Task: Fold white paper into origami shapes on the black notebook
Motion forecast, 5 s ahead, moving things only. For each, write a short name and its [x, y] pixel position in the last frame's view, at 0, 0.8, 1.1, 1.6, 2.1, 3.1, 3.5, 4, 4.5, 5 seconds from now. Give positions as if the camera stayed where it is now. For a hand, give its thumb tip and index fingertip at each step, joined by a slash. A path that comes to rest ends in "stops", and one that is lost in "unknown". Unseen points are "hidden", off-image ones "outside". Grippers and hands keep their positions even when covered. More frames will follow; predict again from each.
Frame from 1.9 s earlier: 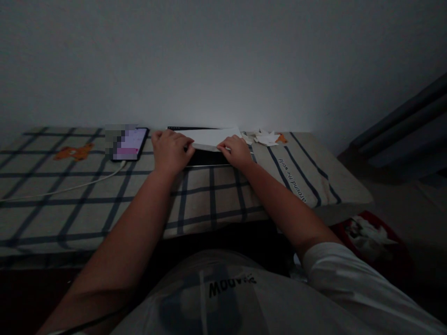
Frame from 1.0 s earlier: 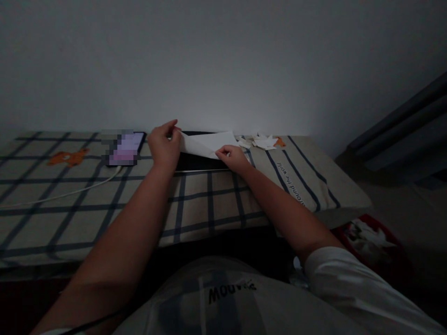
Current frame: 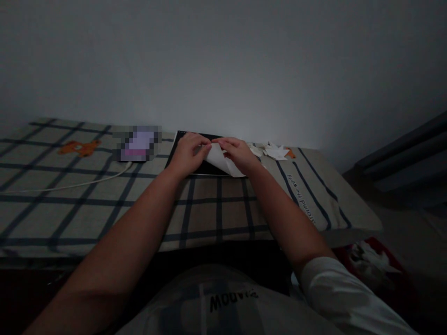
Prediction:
right hand: [213, 140]/[210, 143] [213, 148]/[214, 148] [214, 149]/[216, 150] [212, 152]/[215, 152] [212, 153]/[215, 153] [212, 151]/[215, 151] stops

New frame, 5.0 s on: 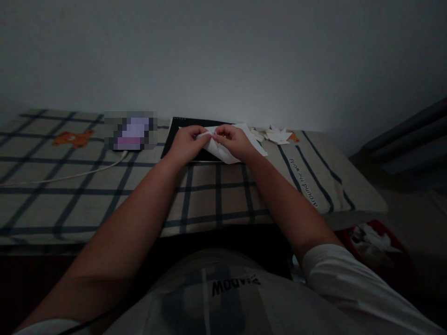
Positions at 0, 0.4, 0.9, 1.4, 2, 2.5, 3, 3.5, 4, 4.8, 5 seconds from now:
left hand: [210, 136]/[207, 140] [209, 139]/[207, 140] [211, 138]/[208, 140] [210, 142]/[209, 142] [209, 140]/[207, 141] [210, 144]/[208, 146] [211, 142]/[208, 144] [210, 147]/[208, 148] stops
right hand: [209, 137]/[214, 137] [210, 139]/[214, 138] [209, 139]/[215, 139] [210, 141]/[215, 140] [210, 141]/[214, 139] [211, 143]/[215, 144] [209, 143]/[214, 143] [211, 146]/[214, 146] [210, 146]/[214, 146] [211, 147]/[214, 147] [214, 148]/[215, 148]

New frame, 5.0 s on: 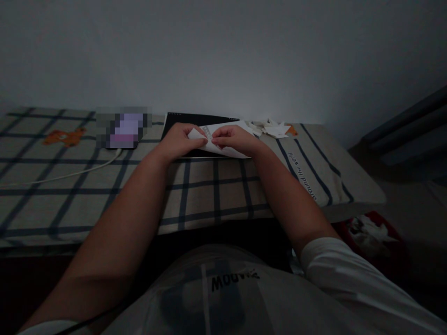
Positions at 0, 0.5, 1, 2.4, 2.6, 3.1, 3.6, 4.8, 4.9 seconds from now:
left hand: [205, 143]/[205, 142] [208, 147]/[207, 147] [207, 145]/[206, 145] [210, 151]/[205, 150] [210, 150]/[206, 150] [211, 149]/[207, 150] [210, 151]/[208, 151] [208, 150]/[207, 150] [207, 149]/[206, 149]

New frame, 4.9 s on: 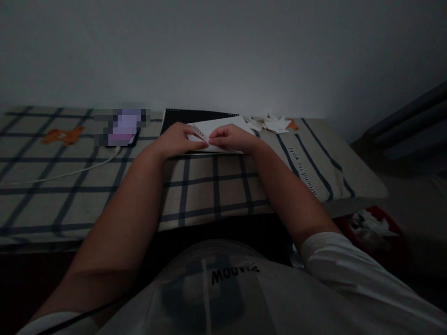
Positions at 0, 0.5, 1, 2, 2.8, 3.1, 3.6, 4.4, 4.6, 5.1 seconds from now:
left hand: [206, 146]/[205, 145] [198, 153]/[197, 154] [190, 154]/[195, 152] [193, 154]/[199, 153] [194, 162]/[202, 150] [194, 162]/[202, 150] [194, 163]/[203, 150] [194, 164]/[199, 150] stops
right hand: [207, 144]/[209, 147] [198, 152]/[196, 152] [199, 154]/[192, 155] [207, 153]/[204, 157] [208, 154]/[203, 157] [209, 157]/[203, 157] [211, 157]/[203, 158] [207, 149]/[204, 153] stops

